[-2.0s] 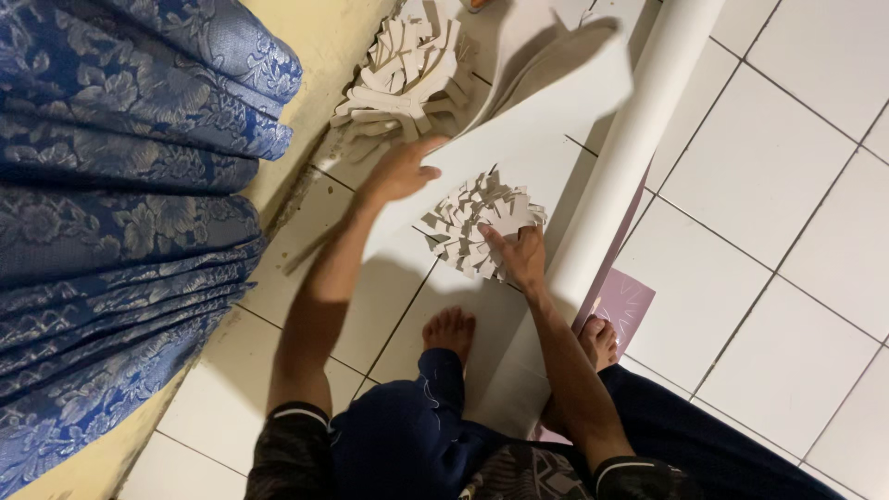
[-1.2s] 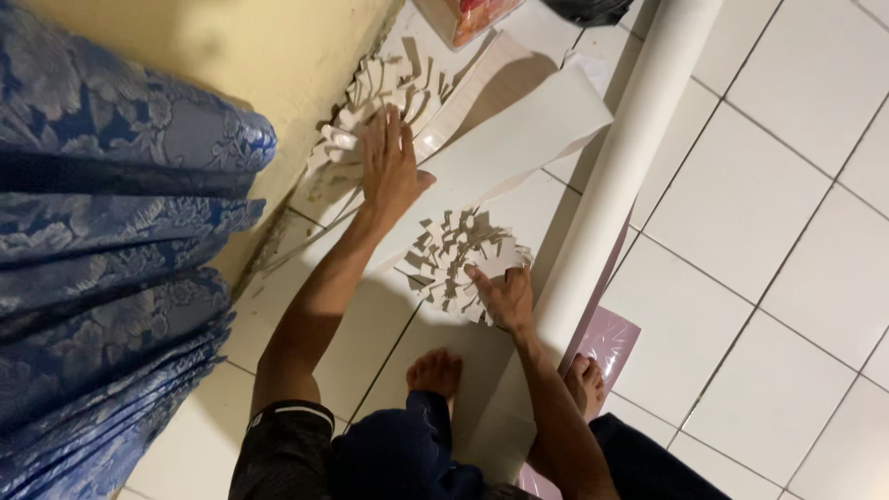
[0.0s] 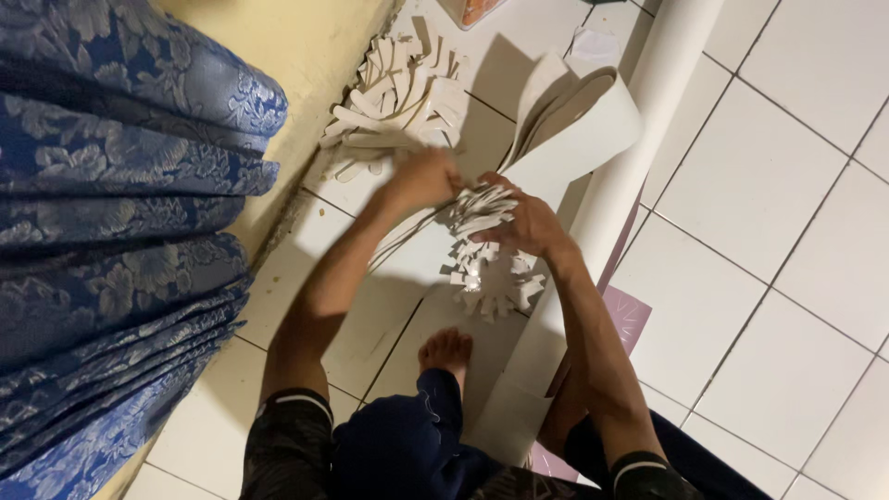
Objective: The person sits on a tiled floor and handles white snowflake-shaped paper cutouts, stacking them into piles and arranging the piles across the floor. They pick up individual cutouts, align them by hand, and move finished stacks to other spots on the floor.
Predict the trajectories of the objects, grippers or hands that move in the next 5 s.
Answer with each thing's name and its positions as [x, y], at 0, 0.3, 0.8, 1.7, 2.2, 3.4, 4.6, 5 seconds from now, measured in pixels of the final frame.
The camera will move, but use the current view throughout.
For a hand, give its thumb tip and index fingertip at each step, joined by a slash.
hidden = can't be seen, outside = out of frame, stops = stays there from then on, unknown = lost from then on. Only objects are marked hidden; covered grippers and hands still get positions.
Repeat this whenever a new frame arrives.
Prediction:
folded white sheet: [549, 143] [520, 152] [520, 152] [520, 152] [520, 152] hidden hidden hidden
bunch of large long-armed white cutouts: [396, 100] [403, 93] [390, 123] [631, 99] hidden hidden outside outside
stack of white snowflake cutouts: [483, 208] [500, 221] [478, 258] [688, 195] outside outside outside outside
left hand: [471, 191]/[464, 162] [432, 144]/[403, 26] [404, 127]/[378, 76] [552, 135]/[558, 73] outside unknown
right hand: [470, 244]/[481, 174] [484, 249]/[493, 199] [454, 290]/[489, 286] [680, 176]/[658, 152] outside unknown

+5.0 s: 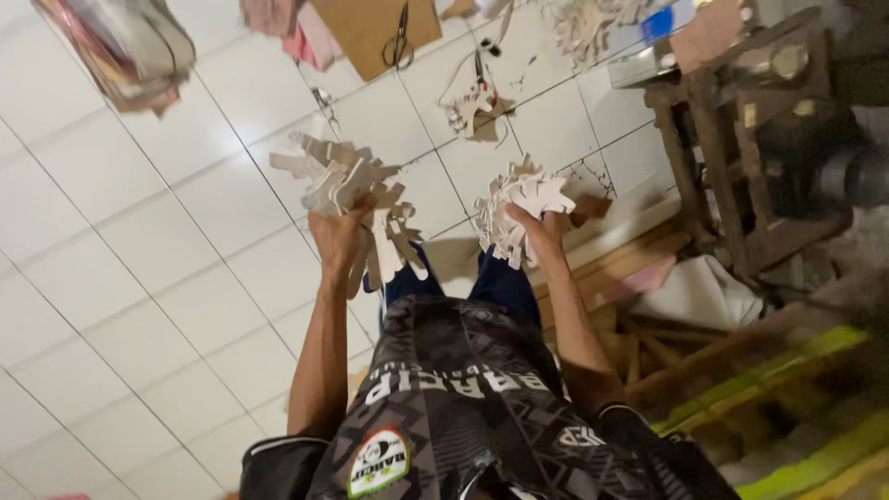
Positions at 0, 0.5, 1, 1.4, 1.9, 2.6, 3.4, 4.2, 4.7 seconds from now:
bunch of large long-armed white cutouts: [354, 201] [401, 184] [387, 142] [383, 149] [386, 161] stops
stack of white snowflake cutouts: [522, 211] [502, 192] [479, 184] [435, 164] [416, 169] [438, 158] [444, 157] [449, 152] [445, 157]
left hand: [369, 199]/[358, 184] [409, 189]/[388, 188] [398, 143]/[371, 123] [404, 143]/[377, 134] [415, 172]/[410, 171] [428, 167]/[430, 162] [423, 171]/[431, 169] [425, 171]/[433, 167] [428, 172]/[432, 162]
right hand: [511, 205]/[518, 194] [491, 200]/[499, 180] [482, 199]/[471, 177] [434, 179]/[437, 164] [427, 174]/[425, 160] [455, 158]/[454, 155] [456, 160]/[464, 159] [464, 148]/[465, 148] [453, 163]/[460, 157]

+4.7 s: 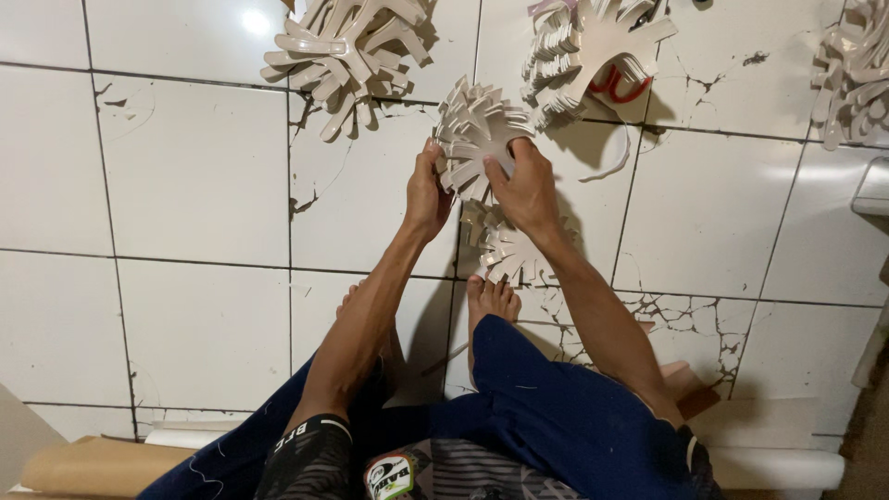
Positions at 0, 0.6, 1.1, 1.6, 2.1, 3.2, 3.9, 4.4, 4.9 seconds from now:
stack of white snowflake cutouts: [479, 139] [497, 140] [507, 133] [499, 131] [553, 122] [525, 126] [498, 110] [495, 95] [492, 70]
stack of white snowflake cutouts: hidden [447, 134] [437, 152] stops
left hand: [433, 146]/[453, 136] [439, 158]/[443, 135] [461, 150]/[459, 143] [441, 146]/[444, 152] [431, 132]/[433, 130] [502, 176]/[488, 147] [479, 159]/[465, 141] [446, 152]/[430, 121] [439, 142]/[429, 117]
right hand: [488, 157]/[507, 156] [503, 158]/[525, 138] [501, 154]/[515, 143] [501, 150]/[514, 149] [543, 149]/[544, 143] [518, 132]/[539, 142] [521, 161]/[525, 126] [509, 142]/[512, 112] [527, 130]/[523, 83]

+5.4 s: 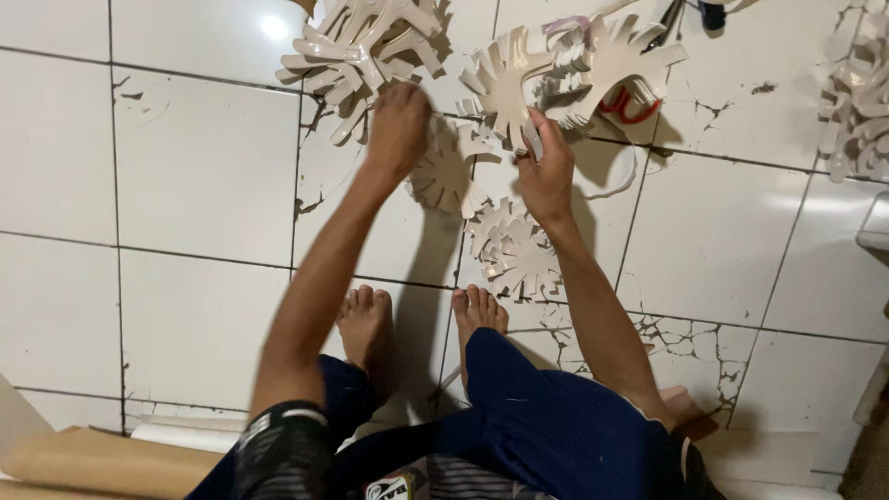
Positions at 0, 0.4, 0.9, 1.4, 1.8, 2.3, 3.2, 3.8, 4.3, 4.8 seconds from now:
stack of white snowflake cutouts: [508, 86] [492, 88] [485, 102] [483, 104] [483, 104] [483, 104] [483, 104] [483, 104] [483, 104] [497, 104]
stack of white snowflake cutouts: [447, 164] [447, 164] [419, 200] [401, 210] [401, 206] [405, 208] [411, 205] [428, 181] [426, 197] [426, 197]
thin paper scrap strip: [355, 145] [314, 172] hidden hidden hidden hidden hidden hidden hidden [252, 171]
left hand: [415, 122]/[419, 112] [347, 191]/[326, 158] [428, 214]/[398, 176] [399, 211]/[378, 177] [390, 205]/[376, 185] [403, 215]/[388, 202] [401, 213]/[397, 208] [426, 206]/[418, 177] [422, 176]/[413, 137] [215, 165]/[178, 125]
right hand: [527, 151]/[529, 108] [507, 134]/[510, 105] [498, 133]/[509, 105] [443, 215]/[443, 193] [461, 192]/[455, 183] [460, 204]/[455, 190] [451, 214]/[444, 194] [460, 182]/[466, 165] [475, 172]/[483, 164] [511, 117]/[511, 112]

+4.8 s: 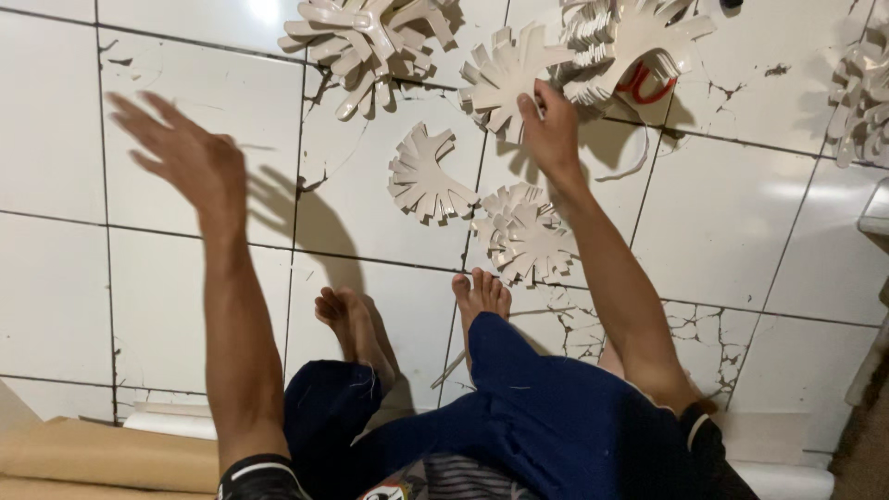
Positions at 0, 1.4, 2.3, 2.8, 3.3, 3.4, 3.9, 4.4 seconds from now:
stack of white snowflake cutouts: [508, 81] [490, 88] stops
stack of white snowflake cutouts: [428, 175] [428, 175] [426, 168] [436, 161] [424, 160] [424, 159] [440, 156] [432, 164]
thin paper scrap strip: [250, 147] [269, 134] stops
left hand: [209, 140]/[170, 96] [462, 116]/[461, 97] [407, 200]/[401, 194] [406, 193]/[409, 196] [403, 187]/[394, 170] [402, 183]/[396, 168] [404, 188]/[398, 175] [421, 196]/[409, 184]
right hand: [521, 95]/[520, 91] [501, 125]/[507, 94] [441, 175]/[445, 155] [449, 168]/[457, 160] [429, 172]/[437, 142] [430, 170]/[437, 146] [460, 141]/[461, 133] [439, 174]/[437, 158]

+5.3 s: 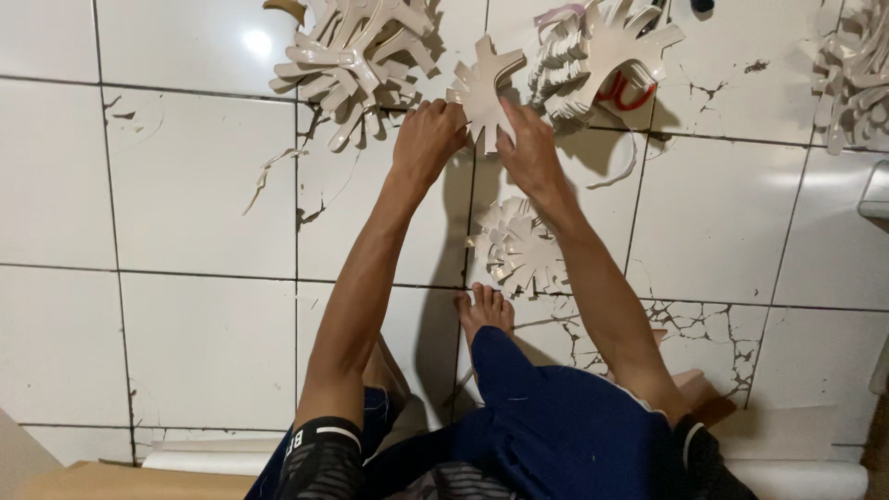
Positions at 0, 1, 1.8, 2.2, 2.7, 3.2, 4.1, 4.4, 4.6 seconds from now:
stack of white snowflake cutouts: [485, 92] [470, 109] [463, 118] stops
loose pile of white snowflake cutouts: [518, 247] [518, 247] [538, 246] [531, 245] [528, 237] [530, 243] [533, 243] [559, 236] [549, 240]
left hand: [463, 131]/[454, 116] [455, 142]/[438, 131] [433, 214]/[431, 202] [459, 201]/[456, 200] [487, 249]/[480, 218] [507, 240]/[493, 219] [510, 238]/[505, 223] [517, 223]/[512, 202] [519, 228]/[529, 210]
right hand: [498, 137]/[499, 95] [485, 150]/[485, 120] [566, 239]/[575, 215] [529, 281]/[540, 242] [550, 237]/[554, 232] [563, 260]/[570, 231] [527, 248]/[541, 240] [559, 227]/[568, 236] [557, 228]/[564, 227]

